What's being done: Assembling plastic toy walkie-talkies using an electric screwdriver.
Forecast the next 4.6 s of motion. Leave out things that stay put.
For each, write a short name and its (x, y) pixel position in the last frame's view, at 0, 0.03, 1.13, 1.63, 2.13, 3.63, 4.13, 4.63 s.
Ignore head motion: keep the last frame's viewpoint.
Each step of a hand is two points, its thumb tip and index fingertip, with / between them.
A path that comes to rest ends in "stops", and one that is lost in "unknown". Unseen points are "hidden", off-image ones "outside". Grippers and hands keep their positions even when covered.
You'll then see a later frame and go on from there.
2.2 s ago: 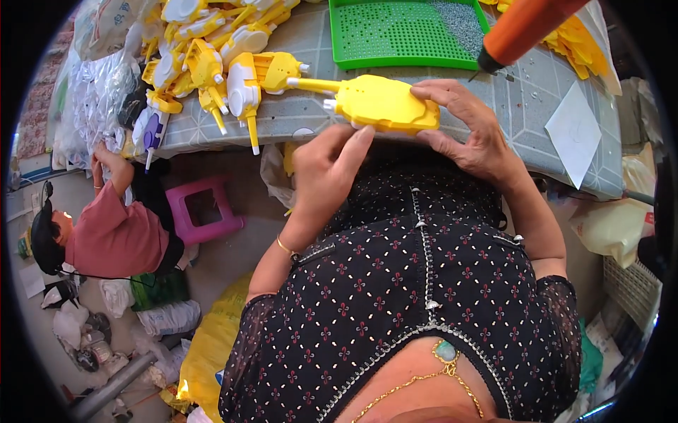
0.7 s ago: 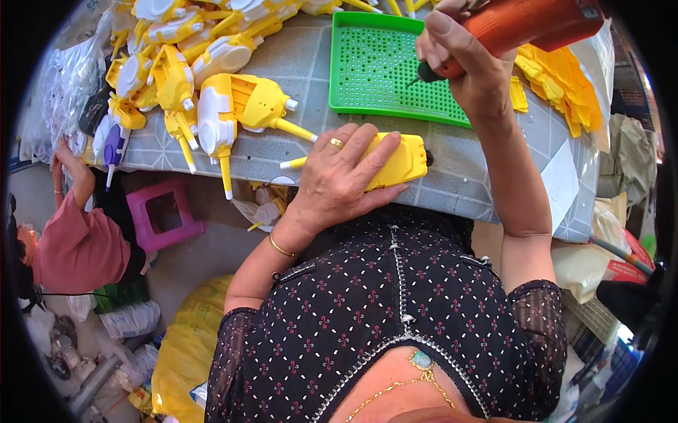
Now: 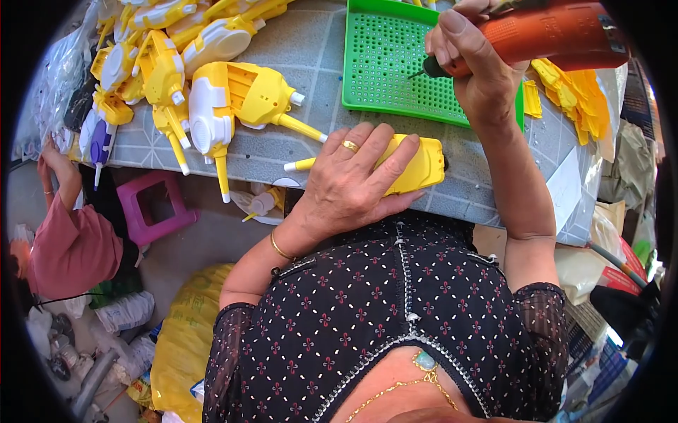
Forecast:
yellow toy walkie-talkie: (258, 94) (258, 94) (258, 94) (258, 94) (258, 94) (368, 160) (388, 162) (411, 154)
orange electric screwdriver: (530, 38) (530, 37) (589, 170) (573, 165) (589, 155) (569, 138) stops
yellow battery cover: hidden hidden hidden hidden hidden (572, 98) (569, 123) (456, 229)
left hand: (407, 189)/(413, 139) (408, 189)/(412, 139) (409, 185)/(415, 137) (410, 187)/(414, 136) (411, 187)/(417, 137) (365, 150)/(443, 155) (413, 181)/(437, 142) (423, 193)/(439, 143)
right hand: (442, 15)/(457, 2) (441, 15)/(456, 2) (535, 140)/(543, 112) (494, 151)/(512, 137) (534, 140)/(548, 112) (567, 115)/(572, 111) (559, 131)/(585, 120) (446, 250)/(477, 215)

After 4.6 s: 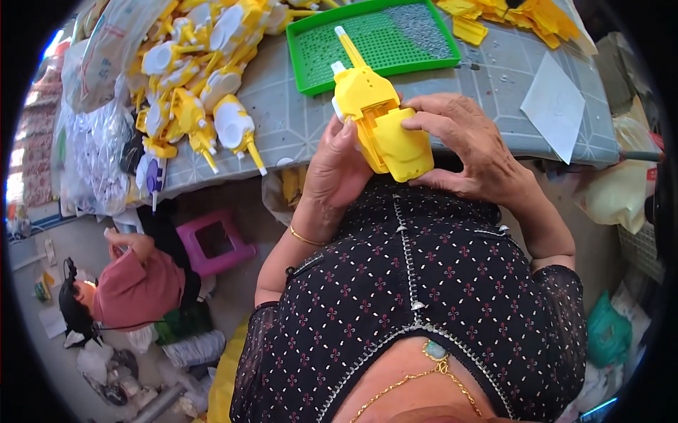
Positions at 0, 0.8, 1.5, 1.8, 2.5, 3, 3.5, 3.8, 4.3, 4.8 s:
yellow toy walkie-talkie: (373, 114) (368, 125) (358, 132) (360, 133) (346, 105) (360, 120) (360, 123) (364, 121) (367, 125) (367, 126)
orange electric screwdriver: (458, 16) (458, 16) (458, 16) (458, 16) (458, 16) (458, 16) (458, 16) outside outside outside
yellow battery cover: (403, 143) (379, 143) (368, 155) (373, 156) (365, 113) (372, 118) stops
left hand: (350, 119)/(373, 89) (327, 127)/(363, 100) (314, 143)/(353, 106) (321, 145)/(349, 104) (332, 126)/(348, 102) (382, 141)/(357, 96) (382, 140)/(361, 101) (384, 137)/(361, 97) (387, 143)/(362, 99) (389, 141)/(364, 100)
right hand: (423, 177)/(409, 120) (398, 183)/(392, 134) (400, 185)/(388, 148) (404, 184)/(391, 150) (385, 148)/(376, 100) (401, 134)/(386, 99) (479, 7)/outside outside outside outside/(319, 8)

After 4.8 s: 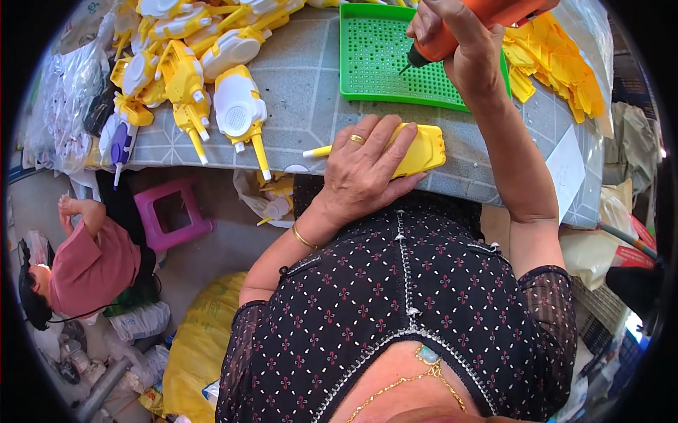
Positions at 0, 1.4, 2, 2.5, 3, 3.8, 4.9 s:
orange electric screwdriver: (477, 17) (564, 122) (570, 136) (576, 149) (573, 147) (560, 118) (542, 103)
right hand: outside/(420, 12) (550, 94)/(530, 95) (581, 110)/(549, 108) (607, 139)/(569, 124) (593, 136)/(562, 123) (583, 159)/(560, 135) (500, 93)/(500, 102)

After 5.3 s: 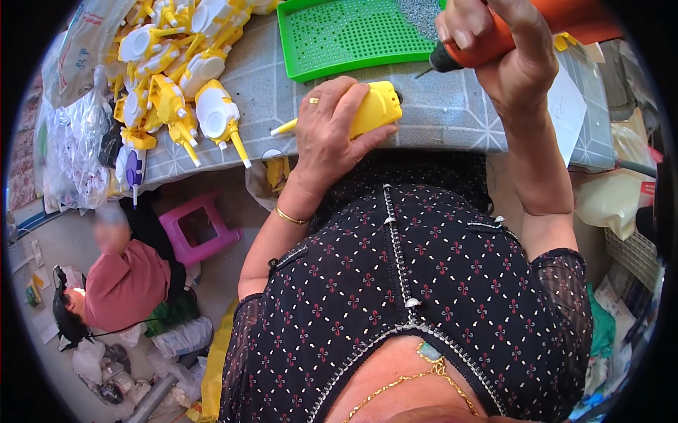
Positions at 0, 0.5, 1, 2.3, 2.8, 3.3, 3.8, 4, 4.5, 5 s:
yellow toy walkie-talkie: (360, 110) (363, 108) (362, 108) (258, 181) hidden hidden hidden hidden hidden hidden
orange electric screwdriver: (524, 23) (505, 31) (487, 24) (500, 13) stops
white sack of yellow toys: (269, 180) (269, 180) (269, 180) (269, 180) (296, 177) (287, 183) (290, 180) (295, 177) (280, 191) (292, 189)
left hand: (391, 127)/(368, 89) (393, 126)/(374, 90) (393, 126)/(372, 90) (263, 187)/(250, 184) (280, 199)/(279, 204) (262, 226)/(266, 229) (328, 154)/(326, 160) (338, 151)/(340, 154) (325, 170)/(328, 175) (264, 208)/(254, 211)
right hand: outside (419, 0)/(440, 17) (392, 5)/(418, 18) outside unknown

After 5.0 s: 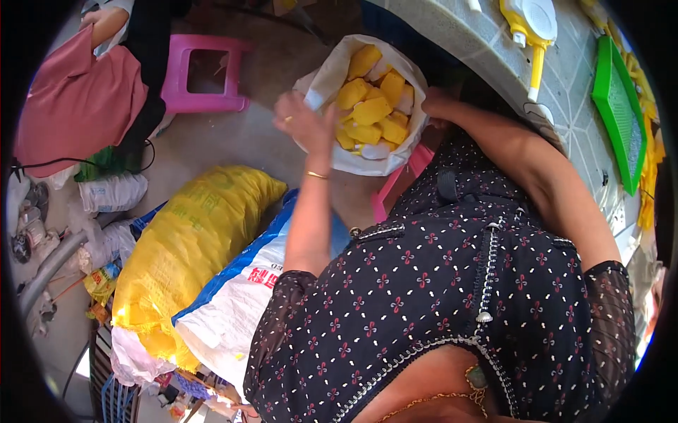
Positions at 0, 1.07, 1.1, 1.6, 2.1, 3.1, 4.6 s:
white sack of yellow toys: (367, 105) (351, 95) (352, 94) (344, 106) (357, 99) (327, 105) (391, 104)
left hand: (329, 103)/(314, 100) (281, 110)/(284, 113) (276, 112)/(279, 115) (272, 97)/(271, 107) (301, 80)/(287, 94) (319, 131)/(313, 132) (639, 171)/(637, 137)
right hand: (425, 108)/(428, 118) (416, 88)/(415, 88) (416, 86)/(415, 85) (411, 99)/(414, 101) (428, 110)/(432, 110) (398, 130)/(385, 110) (634, 178)/(636, 171)

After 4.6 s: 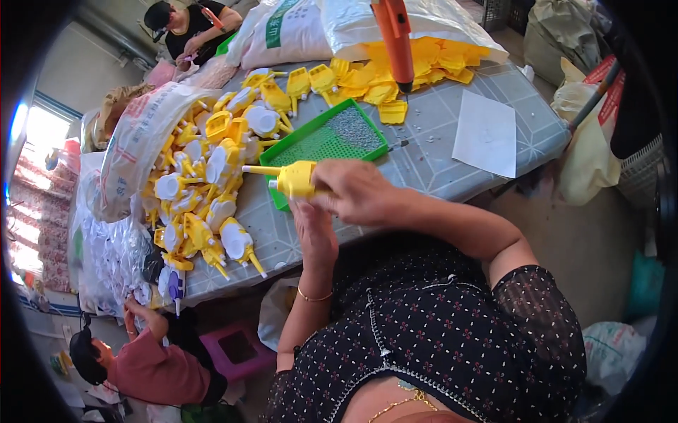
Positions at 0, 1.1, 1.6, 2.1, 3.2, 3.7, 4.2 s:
yellow toy walkie-talkie: (308, 180) (329, 193) (304, 202) (299, 205) (326, 215) (316, 221) (324, 216)
yellow battery cover: (393, 111) (446, 154) (319, 211) (315, 209) (341, 210) (331, 214) (339, 210)
left hand: (299, 201)/(301, 173) (304, 195)/(330, 174) (277, 208)/(306, 181) (269, 206)/(301, 182) (331, 245)/(311, 229) (336, 234)/(308, 208) (343, 228)/(319, 202)
right hand: (314, 197)/(322, 180) (435, 131)/(425, 119) (331, 241)/(294, 204) (334, 231)/(301, 196) (359, 220)/(329, 204) (383, 159)/(370, 146) (365, 51)/(367, 20)

